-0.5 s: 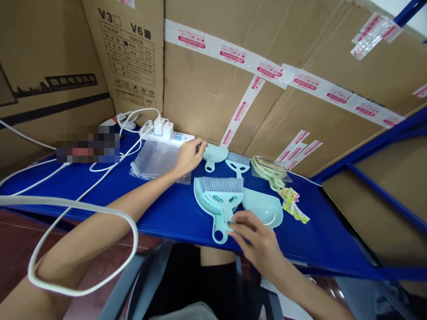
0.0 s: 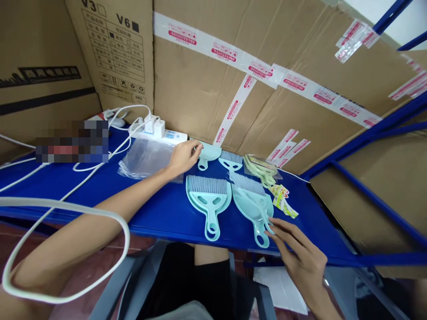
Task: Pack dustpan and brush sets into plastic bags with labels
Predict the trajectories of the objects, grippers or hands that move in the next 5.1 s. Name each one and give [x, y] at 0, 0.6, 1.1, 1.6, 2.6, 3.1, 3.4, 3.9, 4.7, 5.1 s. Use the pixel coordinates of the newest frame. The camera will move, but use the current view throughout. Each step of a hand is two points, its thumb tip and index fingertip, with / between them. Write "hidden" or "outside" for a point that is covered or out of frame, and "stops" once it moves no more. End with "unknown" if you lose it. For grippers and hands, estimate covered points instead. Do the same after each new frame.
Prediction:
light blue hand brush: [253, 196] [252, 205] stops
yellow-green paper label: [281, 199] [281, 199] [281, 199] [281, 199] [281, 199] [281, 199] [281, 199] [281, 194] [230, 177] [216, 185]
yellow-green paper label: hidden hidden hidden hidden hidden hidden hidden [283, 200] [240, 180] [257, 180]
left hand: [201, 146]/[201, 153] [202, 151]/[202, 155] [203, 153]/[202, 157] [205, 155]/[204, 160] [210, 163]/[207, 167] [222, 200]/[227, 190] [221, 199]/[226, 189] [222, 188]/[227, 180] [225, 178]/[228, 171] [214, 185]/[219, 183]
right hand: [272, 233]/[268, 230] [263, 238]/[257, 217] [262, 231]/[253, 218] [224, 239]/[217, 211] [211, 213]/[205, 204] [263, 205]/[259, 197] [279, 195]/[275, 191] [277, 193]/[281, 190] [242, 171]/[241, 169] [258, 175]/[262, 173]

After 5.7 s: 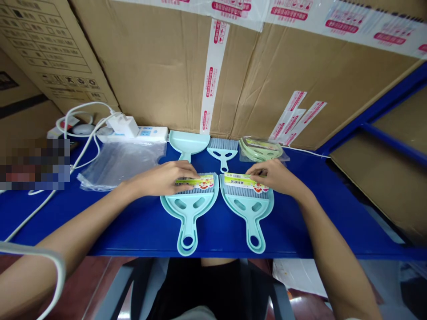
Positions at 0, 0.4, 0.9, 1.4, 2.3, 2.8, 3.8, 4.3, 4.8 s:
light blue dustpan: [189, 201] [189, 201] [189, 201] [189, 201] [189, 201] [189, 201] [186, 202] [194, 193] [213, 168]
light blue hand brush: [189, 199] [189, 199] [189, 199] [189, 199] [189, 199] [189, 199] [185, 202] [194, 193] [213, 167]
yellow-green paper label: [195, 182] [195, 183] [195, 183] [194, 184] [188, 183] [188, 183] [187, 186] [195, 175] [218, 149]
yellow-green paper label: [246, 182] [243, 183] [244, 183] [245, 184] [243, 185] [251, 189] stops
left hand: [194, 189]/[201, 182] [194, 188]/[201, 181] [194, 188]/[201, 182] [194, 189]/[201, 182] [141, 158]/[125, 150] [121, 145]/[122, 135] [163, 145]/[167, 146] [178, 141]/[179, 152] [192, 152]/[202, 161]
right hand: [249, 177]/[245, 178] [239, 186]/[231, 176] [242, 188]/[232, 175] [240, 190]/[232, 175] [229, 194]/[221, 170] [208, 224]/[180, 166] [178, 259]/[182, 255] [188, 257]/[182, 254] [191, 215]/[192, 216]

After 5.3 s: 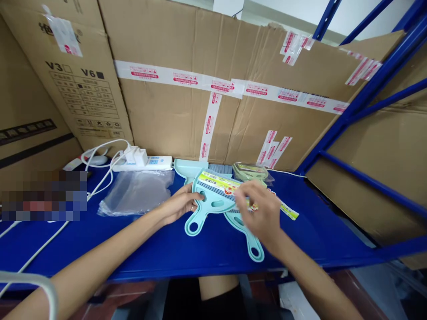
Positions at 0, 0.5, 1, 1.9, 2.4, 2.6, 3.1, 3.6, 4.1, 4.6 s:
light blue dustpan: [213, 197] [212, 214] [227, 187] [233, 184] [216, 213] [213, 219] [204, 227] [221, 192] [225, 188] [223, 188]
light blue hand brush: [214, 196] [213, 214] [228, 186] [233, 183] [216, 212] [213, 218] [205, 226] [222, 191] [225, 187] [223, 187]
yellow-green paper label: [219, 185] [222, 206] [238, 186] [243, 183] [226, 205] [225, 211] [217, 219] [234, 191] stops
clear plastic bag: hidden hidden hidden [187, 238] [184, 253] [176, 254] [181, 244] [204, 201] [212, 190] [210, 190]
left hand: [207, 199]/[206, 190] [208, 210]/[212, 197] unknown
right hand: [230, 191]/[232, 196] [221, 190]/[217, 189] [239, 176]/[237, 173] [243, 173]/[244, 169] [222, 192]/[219, 185] [218, 197]/[215, 191] [213, 201]/[211, 194] [238, 178]/[237, 174] [242, 178]/[243, 173] [235, 183]/[230, 176]

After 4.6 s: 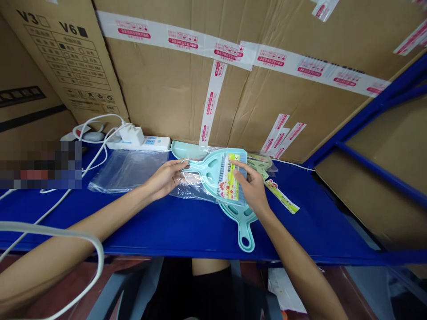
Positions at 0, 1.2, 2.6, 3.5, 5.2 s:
light blue dustpan: [220, 175] [216, 175] [211, 183] [210, 174] hidden
light blue hand brush: [220, 174] [215, 174] [211, 183] [210, 174] hidden
yellow-green paper label: [231, 177] [226, 177] [224, 188] [224, 179] hidden
clear plastic bag: [206, 176] [209, 179] [209, 189] [212, 177] hidden
left hand: [191, 164]/[196, 162] [188, 160]/[188, 163] [186, 160]/[185, 164] [184, 158]/[187, 160] [186, 155]/[195, 157]
right hand: [234, 171]/[229, 163] [235, 168]/[233, 167] [242, 167]/[242, 163] [229, 177]/[226, 165] unknown

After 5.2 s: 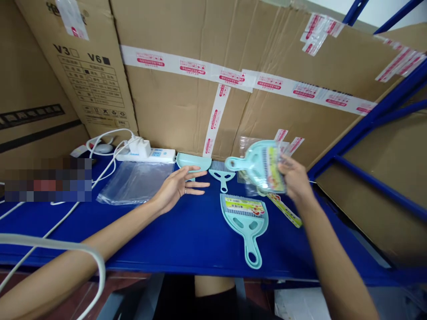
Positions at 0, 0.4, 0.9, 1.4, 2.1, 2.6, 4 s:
light blue dustpan: hidden [267, 171] [255, 175] stops
light blue dustpan: [246, 219] [246, 219] [246, 219] [246, 219] [242, 217] [219, 217] [232, 201]
light blue hand brush: hidden [268, 169] [256, 174] stops
light blue hand brush: [246, 218] [246, 218] [246, 218] [246, 218] [242, 216] [219, 217] [232, 201]
yellow-green paper label: [245, 207] [245, 207] [245, 207] [245, 207] [241, 206] [223, 207] [241, 201]
clear plastic bag: hidden [266, 169] [252, 172] [254, 172] [261, 175] stops
left hand: [192, 167]/[200, 169] [195, 170]/[200, 175] [196, 173]/[200, 178] [196, 172]/[201, 178] [199, 176]/[202, 182] [206, 199]/[202, 201] [147, 179]/[138, 169]

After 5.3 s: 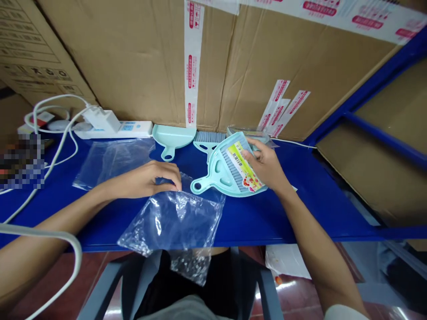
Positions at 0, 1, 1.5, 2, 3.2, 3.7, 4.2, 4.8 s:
light blue dustpan: hidden [201, 215] [223, 165] [221, 167] [214, 161] [208, 157] [205, 160] [209, 162]
light blue hand brush: hidden [202, 213] [224, 165] [221, 167] [214, 160] [208, 156] [205, 159] [209, 161]
yellow-green paper label: hidden [219, 201] [240, 165] [237, 167] [226, 160] [220, 158] [218, 162] [218, 164]
clear plastic bag: [175, 227] [156, 240] [203, 175] [204, 173] [201, 167] [213, 160] [210, 164] [208, 165]
left hand: [180, 189]/[181, 194] [183, 177]/[191, 171] [167, 144]/[190, 160] [183, 163]/[192, 159] [179, 157]/[179, 156] [173, 150]/[175, 151] [169, 147]/[173, 147] [171, 149]/[175, 149]

